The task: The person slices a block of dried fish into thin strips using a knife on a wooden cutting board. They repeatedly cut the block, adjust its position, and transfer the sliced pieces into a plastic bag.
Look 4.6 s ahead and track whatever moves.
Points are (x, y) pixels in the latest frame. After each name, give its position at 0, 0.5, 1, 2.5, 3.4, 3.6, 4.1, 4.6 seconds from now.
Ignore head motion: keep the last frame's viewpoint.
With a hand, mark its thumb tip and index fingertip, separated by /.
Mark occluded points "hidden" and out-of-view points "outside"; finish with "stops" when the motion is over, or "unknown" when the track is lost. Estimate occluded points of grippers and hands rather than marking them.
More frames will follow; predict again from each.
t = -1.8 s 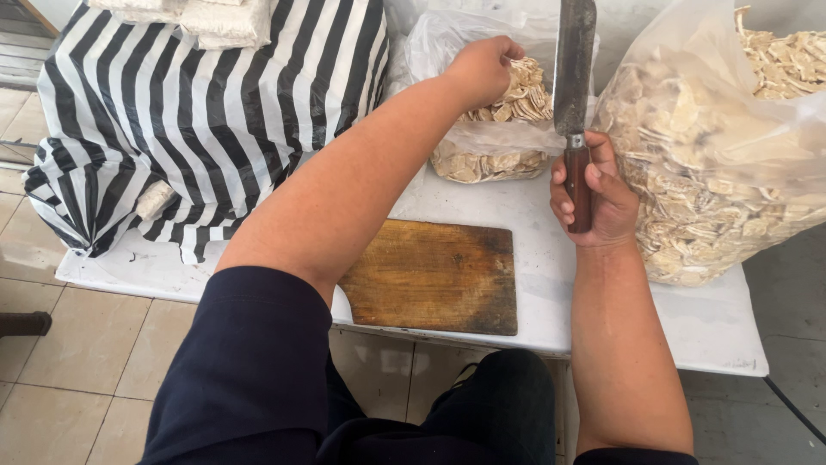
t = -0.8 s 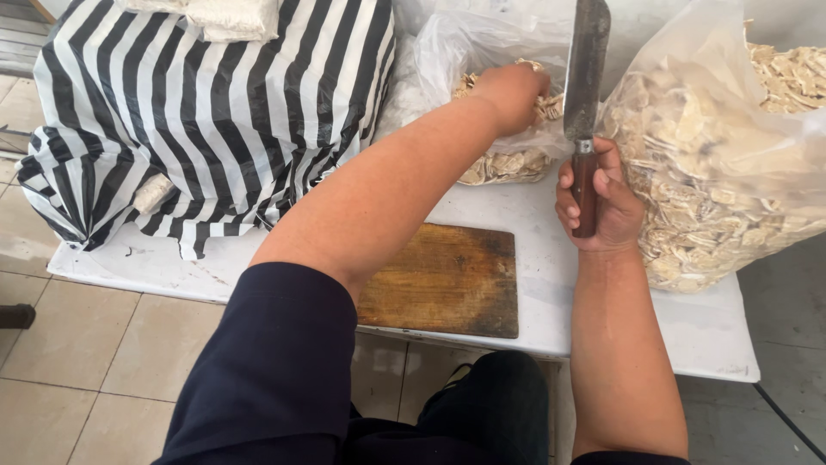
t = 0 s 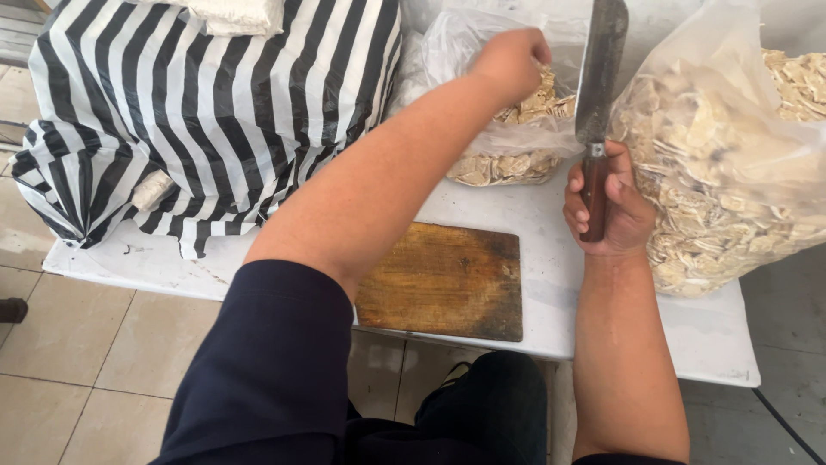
left hand: (530, 75)/(542, 61) (559, 142)/(584, 106) (542, 73)/(552, 60) (547, 84)/(543, 69) (543, 58)/(549, 41) (542, 47)/(550, 36) (563, 86)/(552, 74) (535, 229)/(537, 197)

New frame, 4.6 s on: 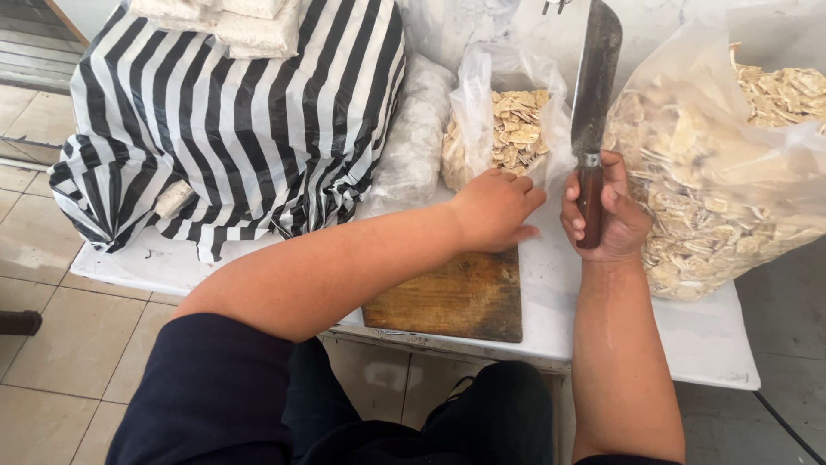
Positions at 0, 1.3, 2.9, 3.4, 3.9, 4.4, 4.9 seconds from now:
knife with wooden handle: (590, 121) (591, 124) (542, 138) (548, 150) (539, 148) (513, 195) (491, 273)
small clear bag of slices: (508, 129) (513, 127) (477, 162) stops
left hand: (529, 234)/(530, 205) (504, 161)/(531, 142) (334, 163)/(321, 133) unknown
right hand: (612, 192)/(603, 154) (612, 192)/(601, 156) (560, 205)/(564, 177) (565, 211)/(568, 185) (558, 213)/(558, 180) (540, 254)/(537, 216) (510, 325)/(515, 295)

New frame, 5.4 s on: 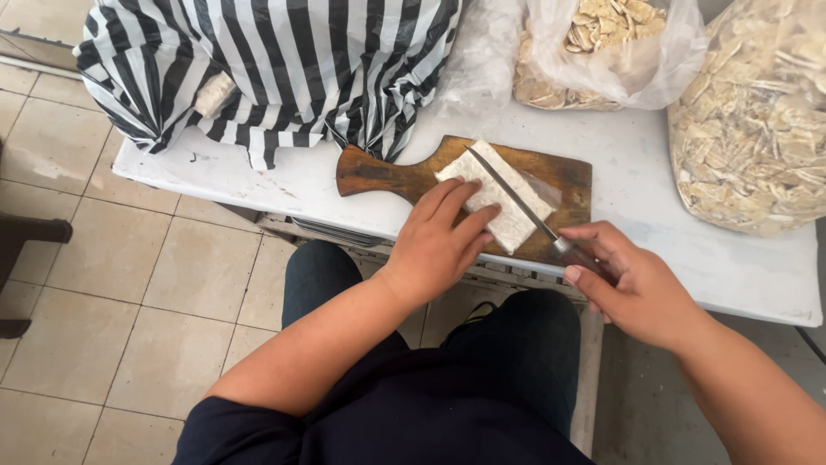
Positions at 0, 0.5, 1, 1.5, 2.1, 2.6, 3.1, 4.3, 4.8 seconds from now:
knife with wooden handle: (542, 226) (534, 229) (534, 226) (531, 225) (531, 228) (527, 222) (487, 181) (508, 200) (527, 216)
left hand: (486, 237)/(497, 206) (486, 232)/(498, 198) (479, 230)/(480, 199) (487, 232)/(491, 201) (485, 231)/(489, 202) (483, 230)/(488, 202) stops
right hand: (571, 273)/(563, 235) (562, 277)/(552, 242) (556, 273)/(550, 235) (555, 272)/(550, 236) (553, 274)/(549, 240) (544, 263)/(542, 230) (515, 225)/(512, 196) (532, 238)/(525, 207) (548, 251)/(546, 226)

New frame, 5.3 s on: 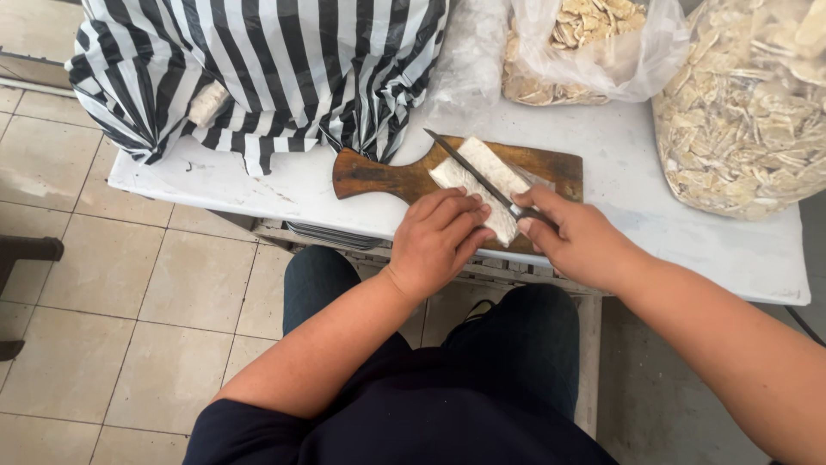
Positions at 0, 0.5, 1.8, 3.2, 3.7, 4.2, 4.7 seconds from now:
knife with wooden handle: (494, 191) (516, 211) (491, 191) (573, 257) (497, 192) (614, 289) (528, 135)
left hand: (491, 233)/(488, 211) (491, 235)/(488, 212) (491, 234)/(487, 214) (488, 231)/(484, 215) (488, 232)/(482, 216) (485, 234)/(482, 215) (474, 199)/(435, 165)
right hand: (523, 228)/(519, 207) (548, 253)/(537, 226) (521, 228)/(513, 202) (607, 296)/(589, 270) (531, 233)/(519, 209) (654, 322)/(636, 297) (535, 203)/(547, 182)

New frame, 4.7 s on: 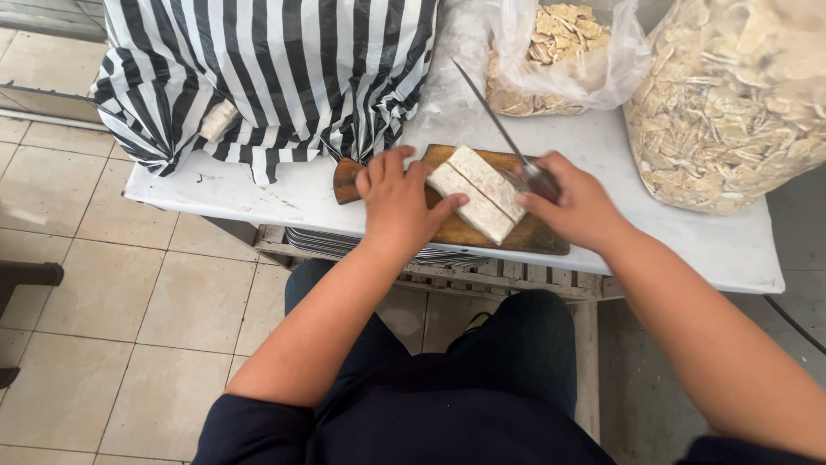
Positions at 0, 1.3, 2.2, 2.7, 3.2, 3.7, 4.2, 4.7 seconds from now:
knife with wooden handle: (510, 139) (558, 115) (528, 197) (527, 181) (613, 122) (561, 114) (571, 107) (591, 108)
white food block piece: (480, 194) (486, 188) (440, 156) (445, 155) (478, 184) (507, 195) (511, 192) (532, 190)
left hand: (463, 198)/(427, 169) (501, 175)/(480, 140) (460, 158)/(439, 106) (469, 155)/(438, 107) (503, 184)/(491, 135) (509, 174)/(512, 144) (517, 176)/(513, 163) (496, 165)/(499, 142)
right hand: (519, 201)/(529, 182) (525, 176)/(542, 153) (553, 249)/(555, 232) (549, 236)/(555, 216) (575, 176)/(580, 161) (532, 170)/(536, 163) (542, 155)/(547, 156) (559, 153)/(561, 157)

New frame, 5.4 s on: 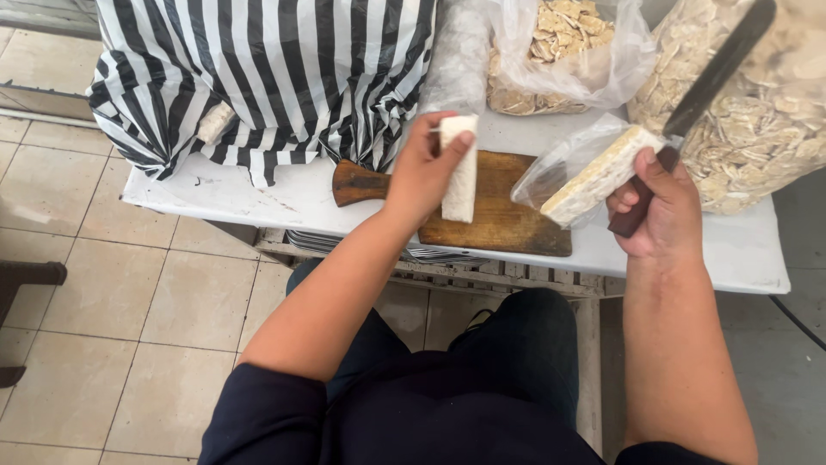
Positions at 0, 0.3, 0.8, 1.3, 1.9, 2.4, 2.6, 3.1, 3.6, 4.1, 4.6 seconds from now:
knife with wooden handle: (684, 119) (656, 116) (608, 113) (582, 108) (612, 114) (658, 123) (688, 126) (683, 132) (677, 136) (680, 127) (584, 138)
white food block piece: (600, 176) (578, 180) (534, 179) (514, 182) (510, 163) (482, 149) (418, 134) (432, 162) (447, 174) (470, 173) (470, 173)
white food block piece: (458, 168) (473, 179) (473, 179) (473, 179) (473, 179) (473, 179) (473, 179) (473, 179) (477, 177) (495, 189) (495, 189)
clear plastic wrapper: (565, 164) (538, 175) (530, 197) (512, 214) (526, 197) (548, 183) (564, 198) (561, 206) (557, 212) (553, 181) (427, 136)
left hand: (465, 136)/(454, 118) (492, 145)/(475, 112) (539, 195)/(536, 145) (539, 200)/(531, 161) (536, 177)/(516, 140) (472, 120)/(470, 100) (413, 87)/(420, 87) (456, 149)/(427, 110) (484, 204)/(461, 131) (522, 207)/(509, 138) (433, 145)/(441, 118)
right hand: (646, 152)/(639, 148) (619, 155)/(619, 150) (586, 150)/(570, 150) (538, 158)/(543, 148) (561, 166)/(571, 162) (602, 172)/(615, 165) (626, 178)/(638, 173) (624, 185)/(635, 181) (618, 189)/(631, 185) (619, 163)/(627, 162) (540, 196)/(539, 175)

